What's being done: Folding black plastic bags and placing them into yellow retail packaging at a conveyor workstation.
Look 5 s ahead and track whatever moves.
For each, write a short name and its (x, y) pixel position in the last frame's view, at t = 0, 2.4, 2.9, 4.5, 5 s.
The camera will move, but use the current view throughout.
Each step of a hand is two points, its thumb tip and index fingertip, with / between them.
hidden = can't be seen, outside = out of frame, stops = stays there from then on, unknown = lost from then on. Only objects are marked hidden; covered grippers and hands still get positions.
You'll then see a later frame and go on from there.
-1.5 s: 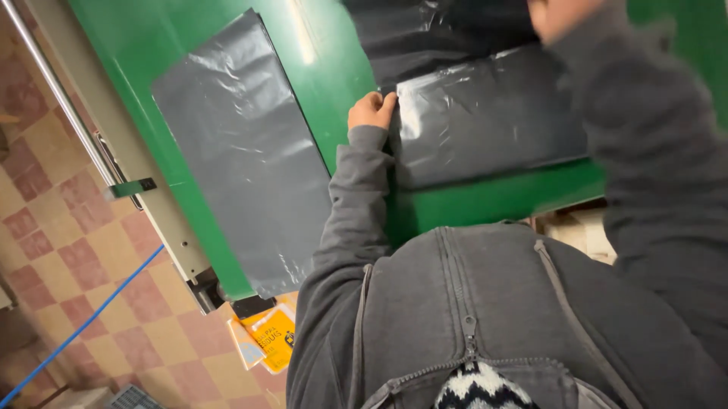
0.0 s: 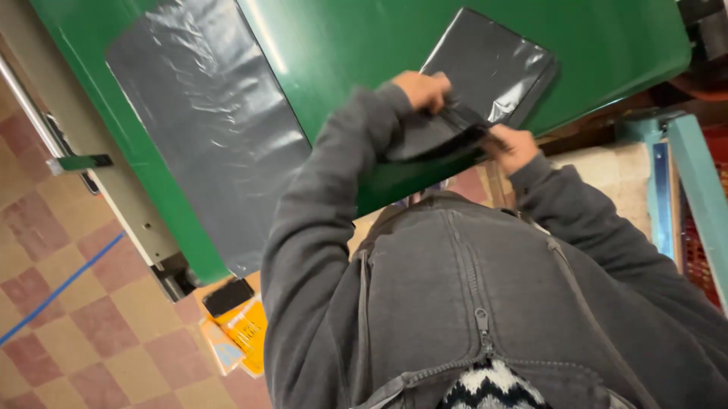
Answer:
black plastic bag bundle: (483, 91) hidden (432, 105) stops
black plastic bag bundle: (205, 125) (273, 122) (269, 161) hidden hidden
left hand: (441, 84)/(441, 107) (202, 154)/(197, 157) (176, 187)/(170, 183) (251, 288)/(248, 286) (214, 355)/(225, 366)

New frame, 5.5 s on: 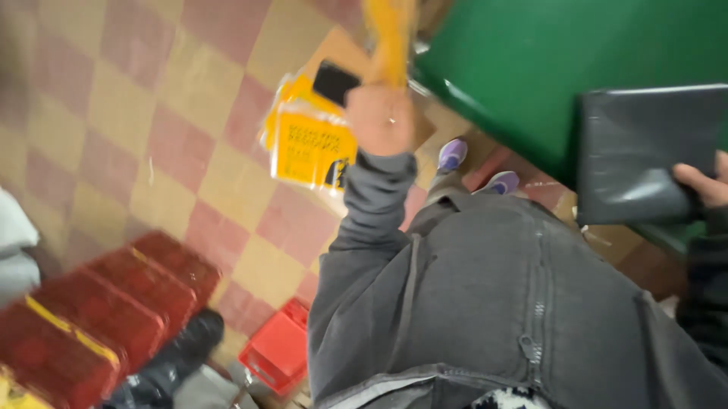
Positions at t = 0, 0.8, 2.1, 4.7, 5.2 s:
black plastic bag bundle: (648, 153) (715, 207) (700, 172) hidden outside
yellow retail packaging sleeve: (389, 34) (641, 82) (579, 47) (275, 129) outside
left hand: (394, 100)/(394, 95) (607, 133)/(586, 125) (621, 120)/(612, 94) (269, 132)/(271, 135) outside
right hand: (676, 173)/(679, 163) outside outside unknown

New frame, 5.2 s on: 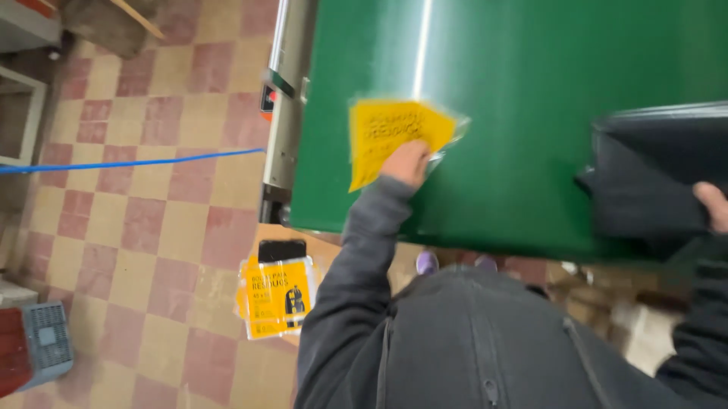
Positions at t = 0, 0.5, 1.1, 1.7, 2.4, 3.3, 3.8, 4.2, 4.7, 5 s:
black plastic bag bundle: (660, 173) (578, 203) (641, 201) (541, 209) (504, 208) (608, 175) (646, 157) (617, 151) stops
yellow retail packaging sleeve: (398, 134) (462, 123) (455, 142) (459, 171) (440, 182) (438, 113) (384, 148) (355, 151) (344, 150) (337, 153)
left hand: (428, 157)/(427, 153) (482, 165)/(477, 161) (458, 181)/(458, 183) (484, 190)/(488, 197) (458, 192)/(464, 197) (404, 140)/(413, 135) (357, 161)/(362, 161) (335, 166)/(339, 166) (324, 165)/(328, 165) (320, 166)/(323, 166)
right hand: (692, 185)/(701, 173) (613, 215)/(620, 212) (675, 202)/(680, 201) (570, 214)/(569, 202) (533, 214)/(533, 199) (623, 198)/(628, 183) (656, 196)/(669, 171) (629, 186)/(640, 161) stops

